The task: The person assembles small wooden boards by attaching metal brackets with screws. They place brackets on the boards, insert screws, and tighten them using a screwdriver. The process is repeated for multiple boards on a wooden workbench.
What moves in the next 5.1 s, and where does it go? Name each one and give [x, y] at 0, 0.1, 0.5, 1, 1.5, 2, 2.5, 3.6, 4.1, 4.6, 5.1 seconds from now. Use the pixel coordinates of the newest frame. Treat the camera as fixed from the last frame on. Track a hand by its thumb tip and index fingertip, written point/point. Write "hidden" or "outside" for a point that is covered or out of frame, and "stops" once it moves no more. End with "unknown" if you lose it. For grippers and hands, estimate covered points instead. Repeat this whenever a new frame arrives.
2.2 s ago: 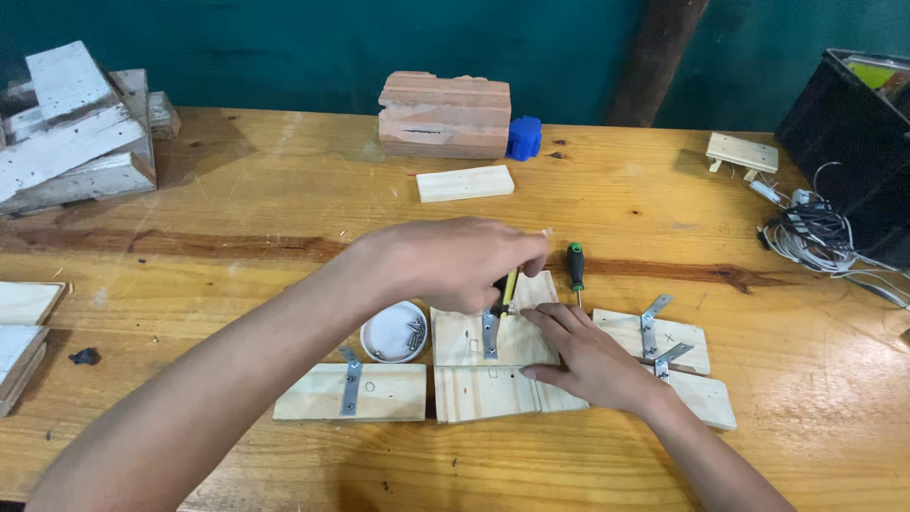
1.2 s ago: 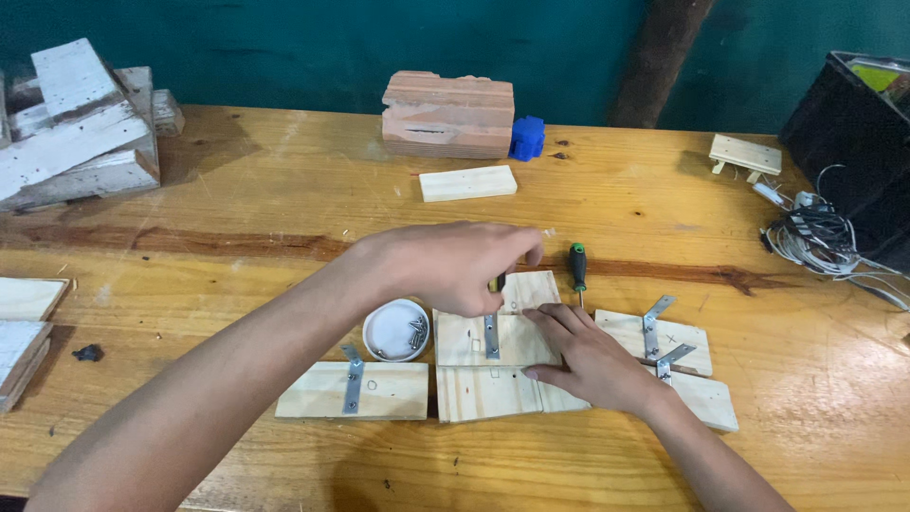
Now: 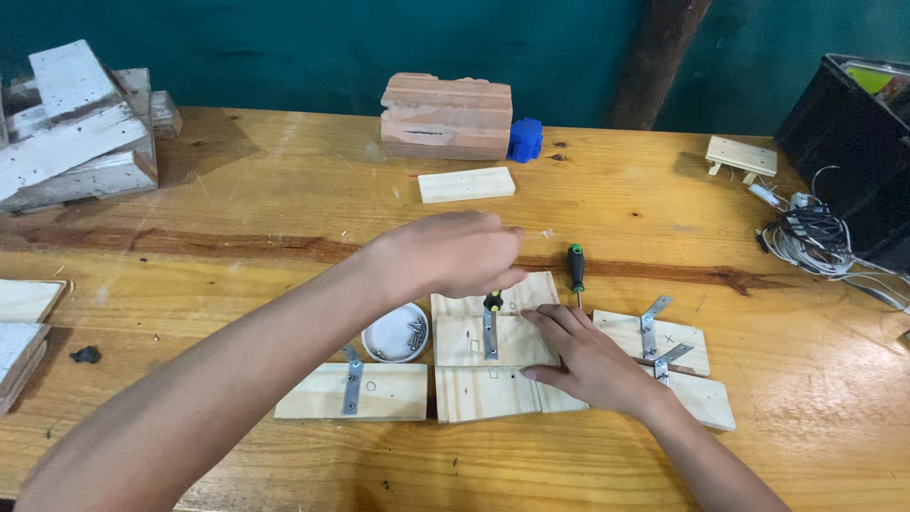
black and yellow screwdriver: [493, 297] [496, 300] [505, 283] [498, 300] [492, 305] [496, 310] hidden [496, 289] [491, 298] stops
left hand: [517, 271]/[501, 261] [513, 281]/[506, 269] [503, 301]/[513, 275] [481, 284]/[478, 285] [497, 297]/[493, 280] [494, 289]/[500, 291] [504, 297]/[499, 281] [517, 276]/[495, 281] [483, 309]/[478, 300] [498, 291]/[470, 302] [497, 286]/[485, 301]

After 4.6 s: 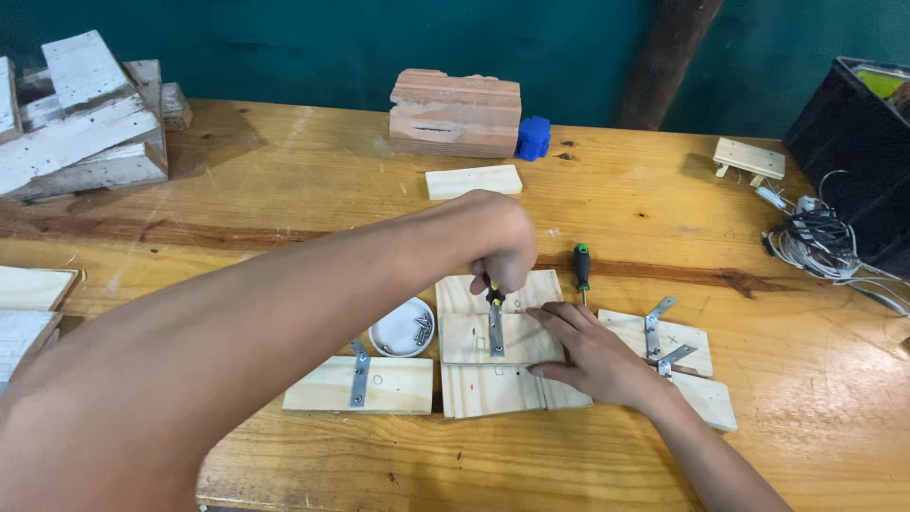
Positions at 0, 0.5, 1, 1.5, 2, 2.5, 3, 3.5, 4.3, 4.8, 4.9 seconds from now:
black and yellow screwdriver: [495, 293] [498, 294] [501, 295] [446, 298] [393, 301] [342, 304] [323, 311] [354, 297] [438, 289] [462, 276] [471, 275]
left hand: [505, 285]/[477, 295] [504, 280]/[491, 295] [506, 298]/[490, 284] [501, 303]/[497, 305] [503, 285]/[493, 294] [352, 320]/[326, 305] [325, 327]/[319, 315] [359, 310]/[354, 296] [435, 305]/[421, 288] [456, 294]/[440, 272] [465, 293]/[451, 269]
right hand: [531, 370]/[531, 315] [531, 370]/[532, 317] [532, 368]/[531, 314] [535, 369]/[532, 316] [536, 368]/[534, 314] [514, 352]/[518, 322] [431, 318]/[435, 313] [464, 315]/[466, 310] [506, 311]/[507, 315] [511, 305]/[507, 296] [504, 306]/[501, 286]

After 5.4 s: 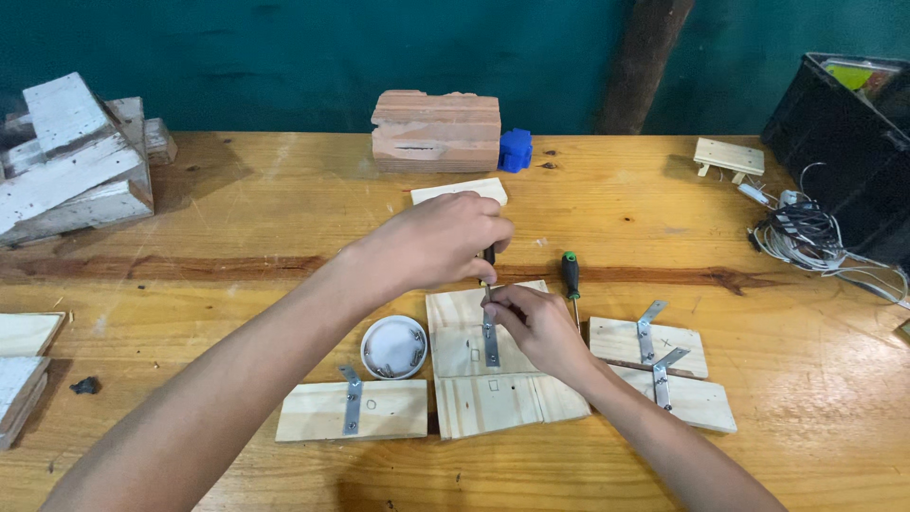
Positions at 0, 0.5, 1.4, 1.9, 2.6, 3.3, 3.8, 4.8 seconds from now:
black and yellow screwdriver: [489, 260] [491, 263] [494, 259] [504, 262] [501, 264] [506, 270] [494, 268] [486, 277]
small metal screw: [488, 316] [486, 317] [487, 316] [487, 325] [488, 328] [489, 326] [487, 327] [487, 335]
left hand: [491, 281]/[488, 252] [491, 287]/[491, 258] [505, 286]/[492, 247] [500, 268]/[517, 245] [490, 274]/[502, 263] [497, 269]/[523, 246] [503, 262]/[498, 253] [481, 276]/[492, 275]
right hand: [488, 309]/[489, 307] [485, 312]/[486, 312] [490, 316]/[491, 315] [489, 317]/[495, 314] [488, 317]/[501, 315] [489, 315]/[498, 315] [486, 316]/[492, 316] [528, 386]/[518, 325]

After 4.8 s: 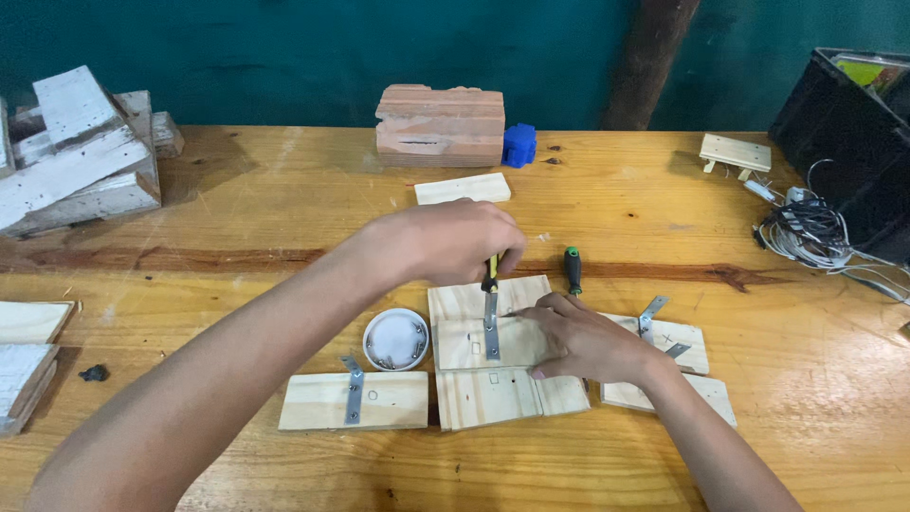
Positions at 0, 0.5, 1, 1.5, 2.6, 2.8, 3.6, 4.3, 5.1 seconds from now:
left hand: [486, 269]/[496, 267] [487, 262]/[508, 252] [507, 275]/[520, 260] [481, 269]/[494, 267] [465, 257]/[504, 254] [507, 282]/[515, 245] [514, 250]/[511, 266] [487, 264]/[486, 270] [505, 258]/[501, 268]

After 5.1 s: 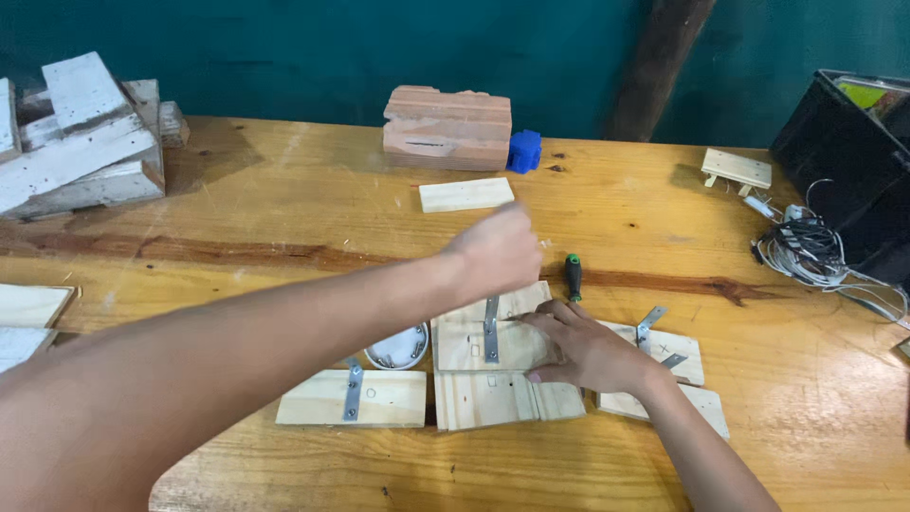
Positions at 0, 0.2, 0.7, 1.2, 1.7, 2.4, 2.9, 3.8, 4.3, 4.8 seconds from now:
black and yellow screwdriver: hidden [495, 293] [490, 291] [484, 289] [479, 287] [483, 289] [486, 289] [475, 292] [469, 293] [483, 288]
left hand: [508, 262]/[504, 272] [512, 284]/[503, 268] [527, 295]/[520, 300] [475, 268]/[474, 281] [485, 280]/[458, 279] [535, 296]/[518, 303] [488, 273]/[486, 270] [509, 265]/[504, 274] [482, 269]/[474, 270] [489, 280]/[476, 286]

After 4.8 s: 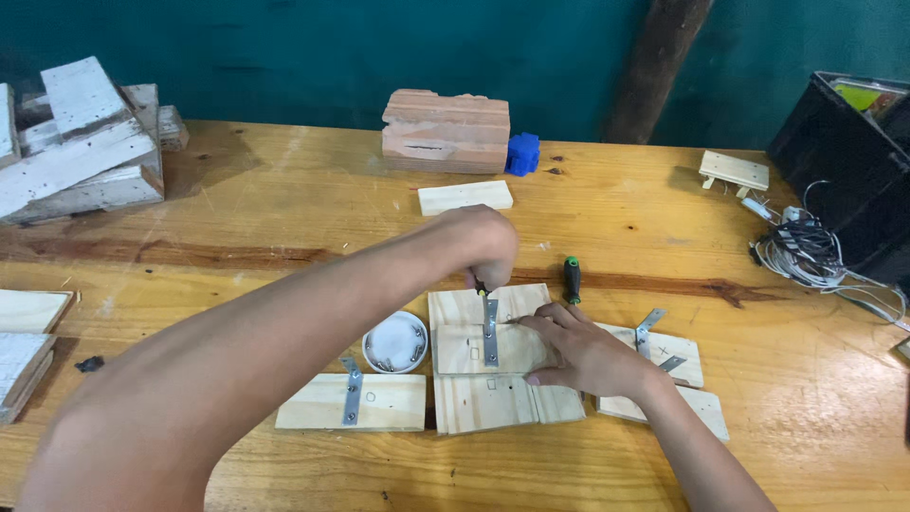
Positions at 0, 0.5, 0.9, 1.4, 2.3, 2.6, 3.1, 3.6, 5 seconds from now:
black and yellow screwdriver: [481, 289] [491, 287] [500, 286] [511, 285] [511, 334] [508, 335] [414, 422] [361, 414] [575, 290]
small wooden board with metal bracket: [493, 350] [493, 350] [493, 350] [493, 350] [496, 349] [497, 357] [406, 428] [358, 410] [370, 419]
small wooden board with metal bracket: [351, 401] [351, 401] [351, 401] [351, 401] [351, 401] [355, 403] [258, 385] [293, 350] [496, 316]
left hand: [486, 280]/[473, 286] [500, 294]/[501, 296] [516, 279]/[509, 286] [494, 291]/[495, 258] [364, 384]/[348, 339] [362, 445]/[353, 374] [259, 430]/[235, 368] [301, 387]/[281, 331] [498, 361]/[465, 299]
right hand: [527, 381]/[517, 325] [527, 382]/[521, 326] [531, 383]/[524, 327] [527, 384]/[524, 330] [525, 390]/[519, 317] [523, 391]/[523, 330] [435, 471]/[441, 390] [383, 447]/[392, 374] [537, 328]/[560, 352]

